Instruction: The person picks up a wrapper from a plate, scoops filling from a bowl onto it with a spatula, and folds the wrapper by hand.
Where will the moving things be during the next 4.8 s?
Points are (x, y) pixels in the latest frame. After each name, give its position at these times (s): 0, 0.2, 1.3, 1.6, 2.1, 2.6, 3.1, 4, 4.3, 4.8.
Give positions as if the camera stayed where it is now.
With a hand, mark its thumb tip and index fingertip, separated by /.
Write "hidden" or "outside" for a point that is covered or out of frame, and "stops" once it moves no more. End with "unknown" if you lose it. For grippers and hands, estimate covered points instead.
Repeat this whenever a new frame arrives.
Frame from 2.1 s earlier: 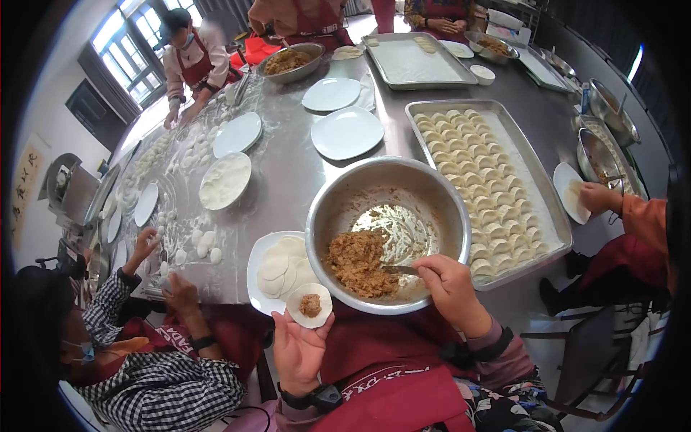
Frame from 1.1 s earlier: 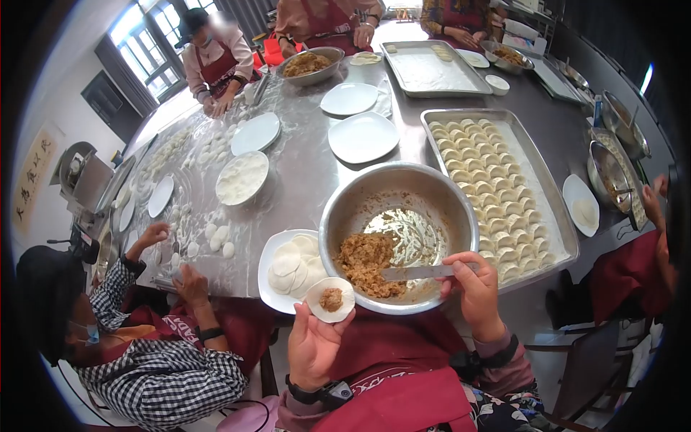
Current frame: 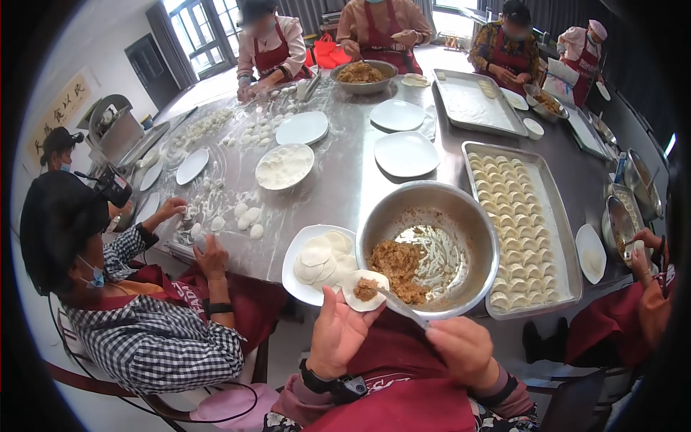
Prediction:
flat metal spatula: (405, 309) (412, 299) (435, 319) (426, 298) stops
round white dumpling wrapper with filling: (365, 291) (375, 296) (404, 316) (409, 321) (410, 322) (405, 312) (402, 315) (397, 319) (397, 325) (392, 321)
left hand: (325, 286)/(364, 273) (331, 289)/(371, 278) (367, 299)/(403, 295) (381, 304)/(412, 303) (411, 330)/(418, 311) (401, 326)/(405, 296) (402, 329)/(406, 301) (397, 322)/(400, 301) (400, 332)/(408, 314) (389, 324)/(394, 302)
right hand: (435, 341)/(430, 329) (457, 303)/(448, 296) (433, 343)/(438, 318) (422, 339)/(424, 337) (417, 322)/(419, 313) (419, 319)/(424, 310) (418, 323)/(425, 322) (416, 326)/(421, 318) (409, 330)/(417, 324) (407, 326)/(412, 320)

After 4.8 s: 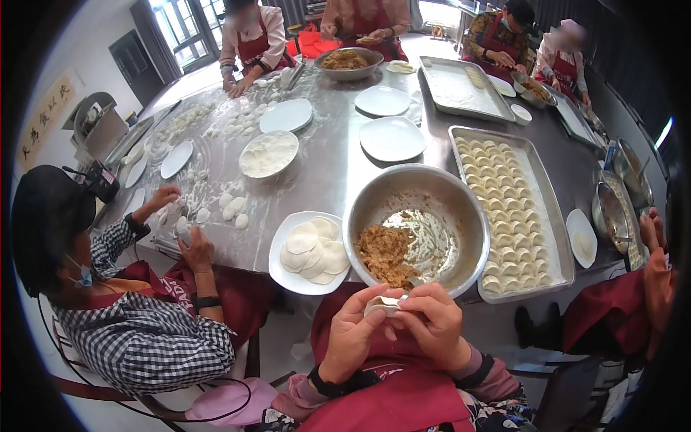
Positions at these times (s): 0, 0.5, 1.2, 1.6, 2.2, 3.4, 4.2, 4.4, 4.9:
left hand: (380, 310)/(385, 287) (389, 319)/(385, 289) (391, 322)/(388, 287) (382, 302)/(376, 271) (388, 310)/(386, 279) (378, 307)/(381, 283) (390, 319)/(383, 285) (390, 316)/(392, 288) (393, 318)/(383, 280)
right hand: (399, 312)/(403, 305) (396, 310)/(401, 302) (396, 310)/(401, 303) (398, 300)/(403, 292) (395, 303)/(400, 295) (385, 305)/(390, 299) (395, 305)/(397, 300) (397, 305)/(397, 300) (392, 316)/(383, 303)

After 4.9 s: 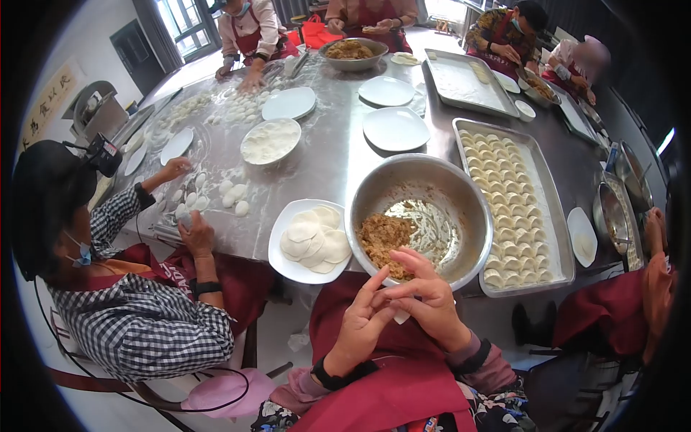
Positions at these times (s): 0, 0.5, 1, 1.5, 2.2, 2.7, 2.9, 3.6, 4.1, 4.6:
round white dumpling wrapper with filling: (396, 300) (414, 304) (408, 297) (413, 290) (422, 290) (413, 299) (415, 298) (405, 309) (411, 301) (411, 302)
left hand: (395, 306)/(386, 268) (414, 306)/(416, 278) (413, 302)/(410, 281) (409, 304)/(408, 267) (386, 291)/(414, 268) (383, 285)/(417, 272) (385, 284)/(418, 274) (396, 280)/(428, 287) (394, 278)/(420, 278) (391, 276)/(428, 281)
right hand: (394, 305)/(386, 291) (408, 305)/(403, 291) (410, 302)/(406, 290) (410, 290)/(408, 274) (430, 290)/(426, 263) (419, 293)/(416, 279) (417, 296)/(413, 288) (405, 310)/(406, 305) (409, 315)/(406, 311) (414, 306)/(411, 300)

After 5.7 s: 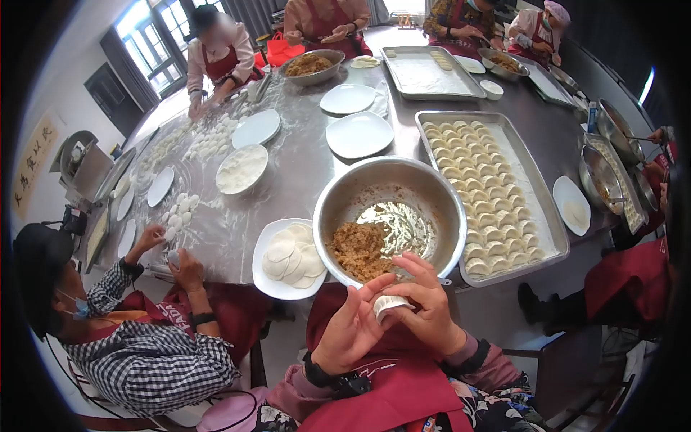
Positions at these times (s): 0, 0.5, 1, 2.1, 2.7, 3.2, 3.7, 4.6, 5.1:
flat metal spatula: (441, 281) (441, 281) (441, 281) (441, 281) (441, 281) (441, 281) (441, 281) (422, 264) (407, 266)
round white dumpling wrapper with filling: (391, 306) (405, 305) (457, 311) (548, 248) stops
round white dumpling wrapper: hidden hidden hidden hidden hidden hidden (282, 251) (284, 251) (263, 261)
left hand: (346, 284)/(392, 277) (365, 285)/(402, 273) (444, 282)/(458, 268) (340, 284)/(361, 265) (283, 283)/(306, 267) (256, 257)/(256, 251) (272, 239)/(268, 231) (276, 239)/(271, 236) (251, 261)/(252, 253)
right hand: (390, 307)/(387, 286) (403, 308)/(401, 283) (455, 313)/(452, 294) (555, 246)/(550, 240) (552, 249)/(546, 247) (552, 249)/(548, 248) (533, 264)/(530, 257) (445, 267)/(449, 258) (415, 263)/(421, 258)

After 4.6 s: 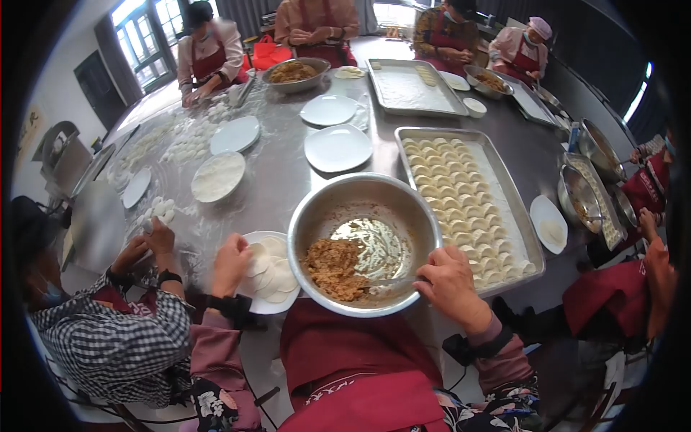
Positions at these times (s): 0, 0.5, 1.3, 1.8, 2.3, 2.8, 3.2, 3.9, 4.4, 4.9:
flat metal spatula: (395, 282) (380, 284) (379, 273) (378, 275) (358, 296) (348, 300) (363, 295) (363, 299) (360, 307) (341, 309)
round white dumpling wrapper: (257, 262) (235, 272) (272, 307) (281, 312) (327, 284) (319, 290) (318, 292) (330, 300) (292, 306) (316, 310)
left hand: (249, 251)/(244, 247) (223, 273)/(224, 264) (259, 312)/(264, 295) (256, 313)/(276, 297) (286, 280)/(327, 265) (273, 287)/(314, 270) (275, 290)/(316, 274) (285, 296)/(325, 280) (250, 304)/(285, 286) (269, 303)/(309, 289)
right hand: (419, 286)/(423, 277) (388, 282)/(394, 278) (388, 266)/(386, 265) (393, 263)/(386, 264) (393, 315)/(383, 307) (401, 308)/(391, 301) (408, 288)/(395, 283) (407, 286)/(395, 282) (387, 318)/(383, 310) (363, 349)/(360, 322)

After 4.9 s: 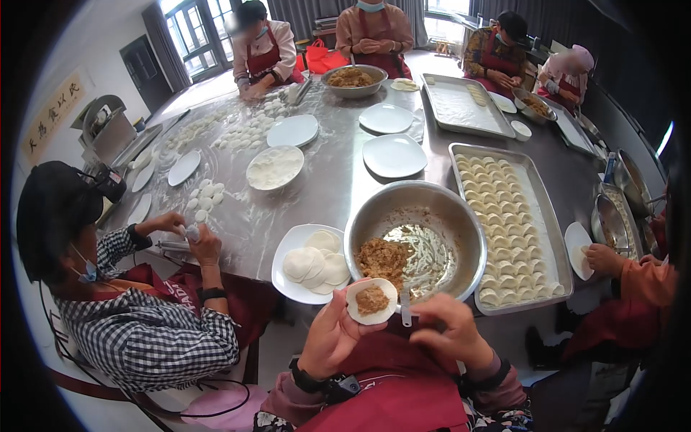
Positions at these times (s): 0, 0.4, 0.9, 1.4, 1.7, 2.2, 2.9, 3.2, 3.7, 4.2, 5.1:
round white dumpling wrapper: (371, 301) (399, 305) (403, 310) (391, 304) (394, 305) (392, 309) (382, 312) (385, 315) (386, 309) (384, 312) (378, 314)
left hand: (332, 288)/(368, 281) (377, 294)/(400, 286) (408, 318)/(411, 298) (390, 317)/(390, 288) (392, 318)/(391, 289) (393, 321)/(392, 294) (385, 315)/(383, 291) (388, 319)/(393, 301) (383, 314)/(387, 292) (389, 321)/(387, 298) (384, 325)/(383, 302)
right hand: (413, 340)/(414, 315) (411, 324)/(407, 320) (405, 311)/(404, 302) (407, 312)/(407, 303) (406, 313)/(414, 303) (403, 312)/(408, 302) (401, 314)/(404, 305) (398, 318)/(403, 309) (401, 313)/(406, 307) (396, 309)/(401, 304) (392, 314)/(395, 303)

